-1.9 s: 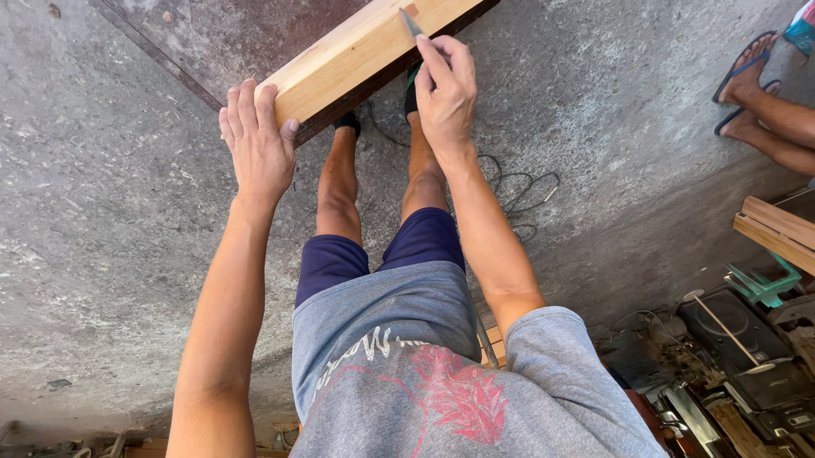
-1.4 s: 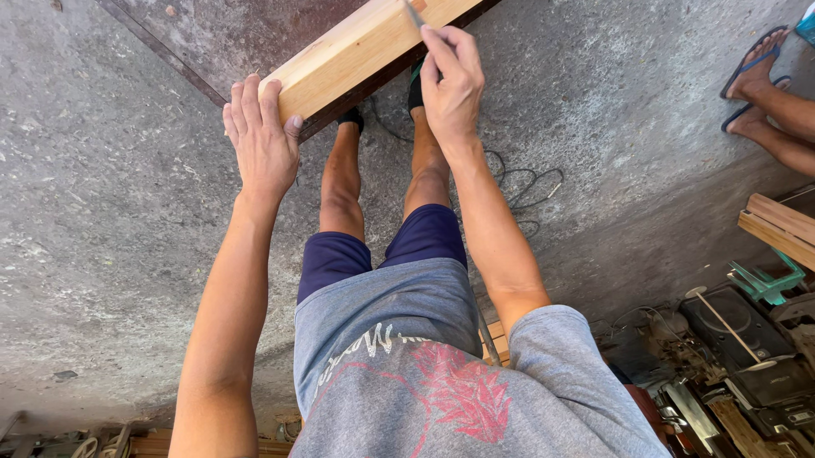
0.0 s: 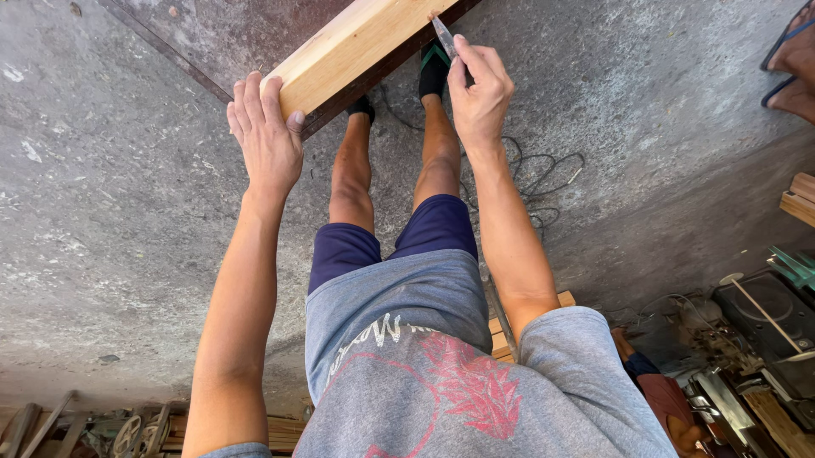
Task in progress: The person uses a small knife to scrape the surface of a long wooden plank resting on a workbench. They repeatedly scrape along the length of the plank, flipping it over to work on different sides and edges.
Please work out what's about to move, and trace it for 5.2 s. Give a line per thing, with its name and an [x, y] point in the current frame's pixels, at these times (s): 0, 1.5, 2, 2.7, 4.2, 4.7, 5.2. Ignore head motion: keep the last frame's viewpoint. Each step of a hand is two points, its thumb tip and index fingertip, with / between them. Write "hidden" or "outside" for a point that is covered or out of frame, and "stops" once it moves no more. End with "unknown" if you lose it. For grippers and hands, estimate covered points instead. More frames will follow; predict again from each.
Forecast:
small pointed knife with dark handle: [451, 48] [412, 37] [419, 31] [434, 20] [426, 26] [421, 26] [403, 34]
right hand: [460, 57]/[462, 35] [426, 56]/[419, 30] [432, 54]/[425, 29] [439, 51]/[435, 19] [435, 54]/[425, 23] [430, 55]/[424, 26] [422, 55]/[416, 25]

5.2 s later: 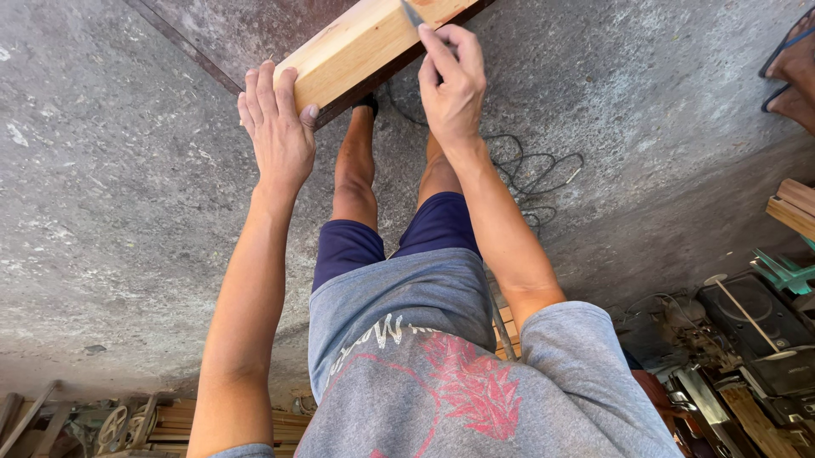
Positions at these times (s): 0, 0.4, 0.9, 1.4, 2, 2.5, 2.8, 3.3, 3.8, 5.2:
long light wooden plank with mitred ends: [377, 36] [377, 37] [375, 37] [377, 36] [374, 37] [385, 38] [377, 33] [374, 32] [318, 67] [266, 106]
small pointed knife with dark handle: [419, 24] [438, 14] [442, 19] [437, 17] [415, 22] [487, 16] [478, 18] [458, 48] [382, 105] [345, 103]
left hand: [314, 105]/[289, 69] [313, 108]/[287, 72] [313, 105]/[288, 70] [315, 106]/[290, 70] [313, 108]/[288, 72] [324, 113]/[288, 72] [320, 111]/[282, 69] [304, 120]/[265, 81] [345, 131]/[329, 92] [215, 133]/[199, 112]
right hand: [438, 47]/[434, 16] [445, 44]/[441, 14] [453, 54]/[447, 21] [450, 51]/[442, 17] [432, 55]/[424, 25] [483, 51]/[482, 14] [479, 58]/[477, 26] [465, 74]/[462, 45] [392, 123]/[385, 103] [363, 113]/[357, 97]

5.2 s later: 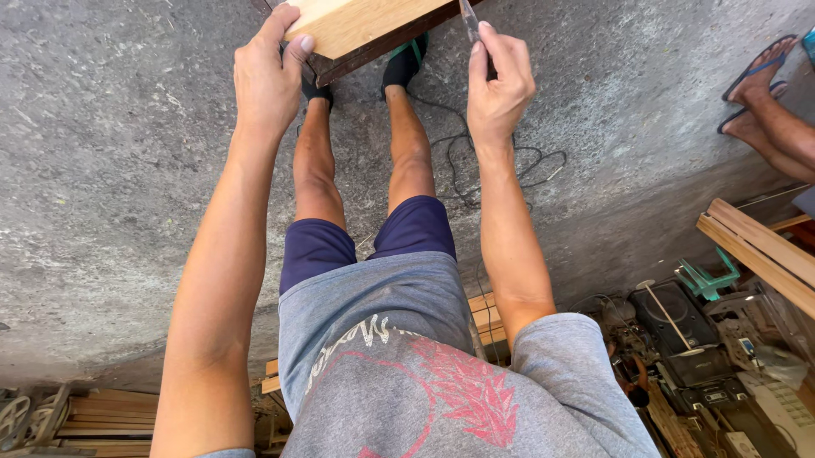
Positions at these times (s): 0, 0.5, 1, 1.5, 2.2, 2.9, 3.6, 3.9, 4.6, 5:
long light wooden plank with mitred ends: [376, 15] [366, 32] [354, 37] [352, 39] [355, 39] [354, 42] [350, 41] [352, 35] outside outside
small pointed knife with dark handle: [472, 28] [425, 47] [402, 53] [399, 55] [395, 52] [412, 42] [394, 41] [382, 47] [489, 126] [535, 209]
left hand: [309, 37]/[293, 6] [313, 38]/[301, 32] [312, 31]/[295, 29] [313, 33]/[297, 32] [311, 34]/[296, 28] [311, 35]/[297, 31] [311, 35]/[297, 33] [312, 27]/[296, 23] [274, 39]/[249, 11] [298, 53]/[296, 53]
right hand: [488, 44]/[492, 20] [444, 64]/[441, 46] [413, 76]/[403, 56] [417, 76]/[403, 54] [411, 77]/[400, 55] [422, 72]/[407, 44] [411, 69]/[395, 41] [408, 70]/[393, 44] [483, 130]/[487, 118] [532, 211]/[528, 205]

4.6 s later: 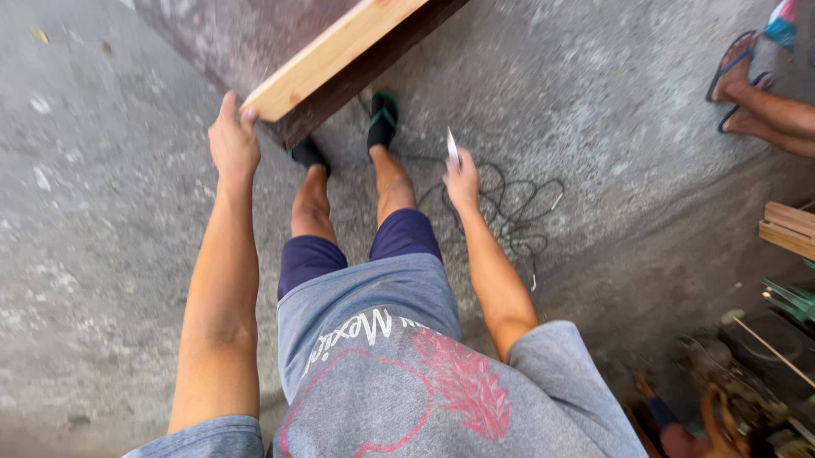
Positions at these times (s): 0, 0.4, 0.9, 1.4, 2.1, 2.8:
long light wooden plank with mitred ends: [346, 42] outside outside [403, 68] [405, 78] [391, 89]
small pointed knife with dark handle: [453, 151] [520, 223] [566, 179] outside outside outside
left hand: [250, 109]/[231, 92] [260, 111]/[262, 114] [211, 159]/[194, 157] [257, 201]/[261, 187] [229, 200]/[241, 179] [229, 207]/[245, 193]
right hand: [448, 156]/[450, 146] [517, 225]/[513, 220] [555, 174]/[550, 177] outside outside outside

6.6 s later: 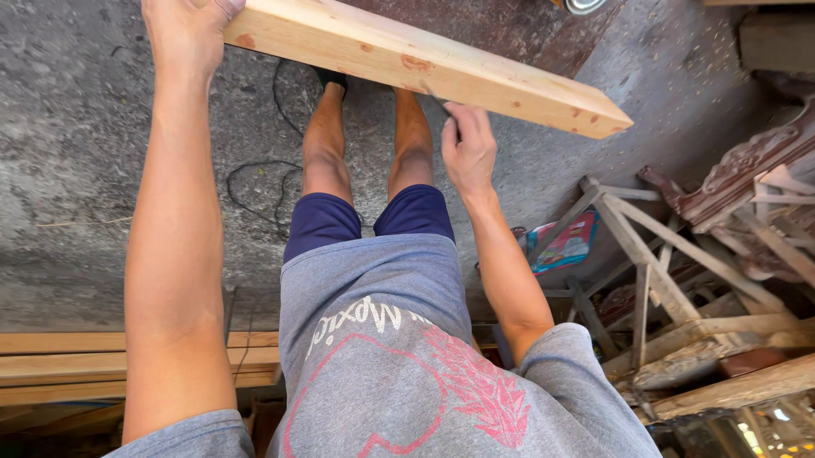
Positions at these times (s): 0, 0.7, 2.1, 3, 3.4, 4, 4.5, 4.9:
long light wooden plank with mitred ends: [418, 61] [440, 67] [422, 87] [420, 78] [421, 76] [448, 77] [425, 59] [415, 53]
small pointed knife with dark handle: [442, 103] [579, 167] [610, 129] [595, 135] [590, 129] [500, 106] [498, 80] [502, 85]
left hand: [239, 1]/outside outside outside outside outside [252, 4]/outside [274, 7]/outside [273, 2]/outside
right hand: [454, 118]/[454, 101] [571, 154]/[579, 147] [603, 119]/[588, 127] [591, 120]/[583, 114] [592, 113]/[590, 106] [493, 120]/[507, 109] [480, 100]/[500, 87] [485, 105]/[506, 93]

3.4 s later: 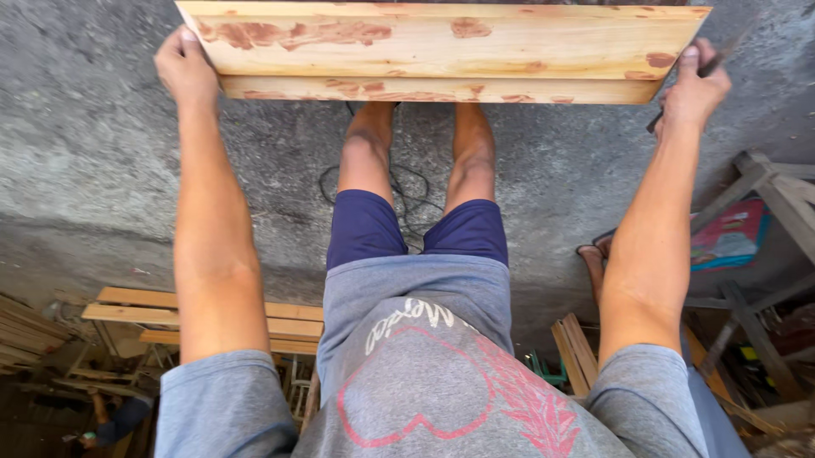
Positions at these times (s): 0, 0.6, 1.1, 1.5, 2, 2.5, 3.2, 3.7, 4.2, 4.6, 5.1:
long light wooden plank with mitred ends: [443, 52] [486, 43] [457, 30] [447, 26] [442, 27] [440, 26] [439, 22] [428, 23] [424, 18] [421, 15] [432, 18]
small pointed knife with dark handle: [708, 66] [528, 69] [520, 38] [527, 43] [528, 36] [497, 25] [523, 38] [508, 39] [514, 56] [466, 17] [465, 22]
left hand: [187, 27]/[197, 22] [272, 28]/outside [287, 25]/outside [285, 20]/outside [287, 21]/outside [288, 19]/outside [287, 18]/outside [287, 17]/outside stops
right hand: [708, 44]/[708, 32] [521, 87]/[538, 71] [503, 67]/[523, 46] [511, 71]/[531, 52] [501, 64]/[527, 41] [494, 57]/[513, 32] [502, 58]/[522, 36] [491, 61]/[509, 35] [498, 61]/[520, 32] [460, 59]/[482, 26] [468, 63]/[480, 31]

